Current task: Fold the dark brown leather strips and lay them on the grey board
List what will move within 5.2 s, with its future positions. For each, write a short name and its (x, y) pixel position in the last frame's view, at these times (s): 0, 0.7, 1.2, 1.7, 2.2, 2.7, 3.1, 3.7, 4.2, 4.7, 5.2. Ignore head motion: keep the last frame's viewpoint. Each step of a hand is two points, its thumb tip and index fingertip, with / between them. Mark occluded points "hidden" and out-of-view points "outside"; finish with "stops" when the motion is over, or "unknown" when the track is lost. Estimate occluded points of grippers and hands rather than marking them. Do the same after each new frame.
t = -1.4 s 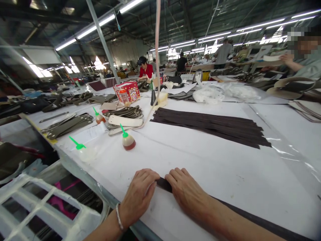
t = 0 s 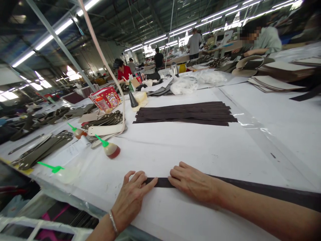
dark brown leather strip: (231, 183) (242, 183) (237, 191) (233, 190) (226, 193) (222, 196) (218, 198) (227, 211) (218, 207) (216, 203) (215, 206)
left hand: (139, 187)/(158, 180) (162, 192)/(175, 180) (145, 185)/(161, 178) (164, 194)/(175, 181) (160, 195)/(180, 181) (164, 192)/(183, 184) (172, 192)/(191, 184) (207, 227)/(218, 212) (203, 223)/(214, 211) (204, 224)/(213, 210) (202, 221)/(212, 209)
right hand: (177, 182)/(177, 186) (187, 184)/(192, 188) (185, 188)/(187, 193) (189, 189)/(190, 193) (207, 193)/(208, 199) (223, 196)/(222, 204) (236, 201)/(236, 207) (262, 216)/(239, 212) (222, 202)/(221, 206) (214, 199)/(211, 196) (206, 193)/(204, 194)

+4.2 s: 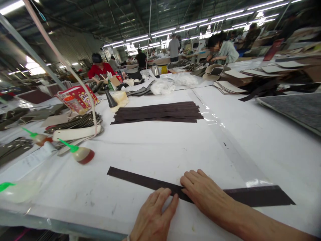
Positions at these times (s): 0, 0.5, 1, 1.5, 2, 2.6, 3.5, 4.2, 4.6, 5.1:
dark brown leather strip: (182, 192) (180, 189) (179, 191) (182, 190) (185, 190) (186, 191) (197, 195) (202, 197) stops
left hand: (168, 208)/(178, 196) (169, 209)/(177, 196) (167, 207)/(176, 195) (150, 186)/(161, 179) (147, 191)/(166, 179) (151, 189)/(171, 182) (174, 192)/(191, 190) (192, 204)/(216, 193) (193, 204)/(224, 196) (210, 204)/(233, 202)
right hand: (187, 188)/(185, 191) (180, 186)/(177, 185) (173, 183)/(172, 183) (180, 187)/(179, 192) (186, 192)/(182, 191) (197, 193)/(193, 194) (223, 203)/(217, 203) (236, 209)/(228, 206) (254, 215)/(240, 207) (274, 223)/(260, 215)

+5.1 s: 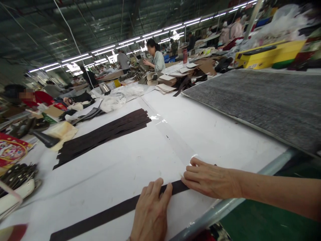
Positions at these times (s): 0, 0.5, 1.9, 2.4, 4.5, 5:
dark brown leather strip: (148, 197) (146, 199) (159, 195) (160, 193) (115, 206) (114, 208)
left hand: (156, 199)/(172, 184) (170, 199)/(184, 180) (193, 187)/(206, 173) (201, 187)/(214, 172) (79, 231)/(77, 213) (64, 227)/(66, 214)
right hand: (192, 184)/(187, 184) (198, 184)/(195, 183) (223, 177)/(214, 173) (235, 169)/(214, 164) unknown

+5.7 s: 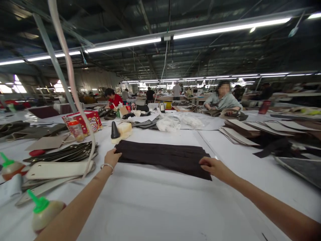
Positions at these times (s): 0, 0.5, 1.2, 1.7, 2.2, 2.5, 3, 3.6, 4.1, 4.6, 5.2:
right hand: (203, 166)/(200, 166) (236, 208)/(226, 200) unknown

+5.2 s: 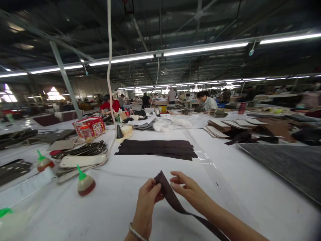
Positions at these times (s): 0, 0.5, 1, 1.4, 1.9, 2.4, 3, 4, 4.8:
dark brown leather strip: (206, 223) (202, 222) (203, 225) (170, 218) (156, 215) (152, 214) (152, 213) (151, 213) (148, 212)
left hand: (163, 183)/(163, 187) (135, 185)/(135, 180) (128, 214)/(126, 209) (123, 219)/(120, 211) (112, 238)/(121, 222) (108, 240)/(116, 222) outside/(116, 222) outside/(116, 221) (102, 240)/(113, 222)
right hand: (172, 185)/(169, 175) (205, 232)/(203, 229) (256, 219)/(251, 217) (131, 216)/(127, 202) (126, 217)/(120, 217) (126, 216)/(120, 218) (126, 216)/(118, 221) (127, 222)/(117, 216) (132, 223)/(113, 219)

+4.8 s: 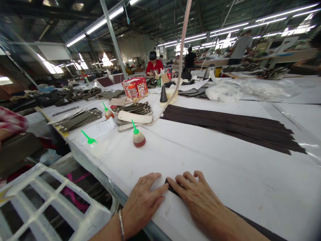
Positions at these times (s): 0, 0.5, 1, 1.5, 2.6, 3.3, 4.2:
dark brown leather strip: (241, 218) (256, 227) (270, 232) (281, 239) outside outside outside
left hand: (160, 195)/(169, 185) (161, 196)/(171, 189) (164, 190)/(180, 183) (167, 193)/(188, 188) (202, 213)/(218, 205) (220, 217)/(243, 216) outside
right hand: (189, 195)/(168, 182) (192, 193)/(176, 181) (192, 196)/(188, 198) (204, 204)/(198, 204) (240, 222)/(238, 228) outside outside

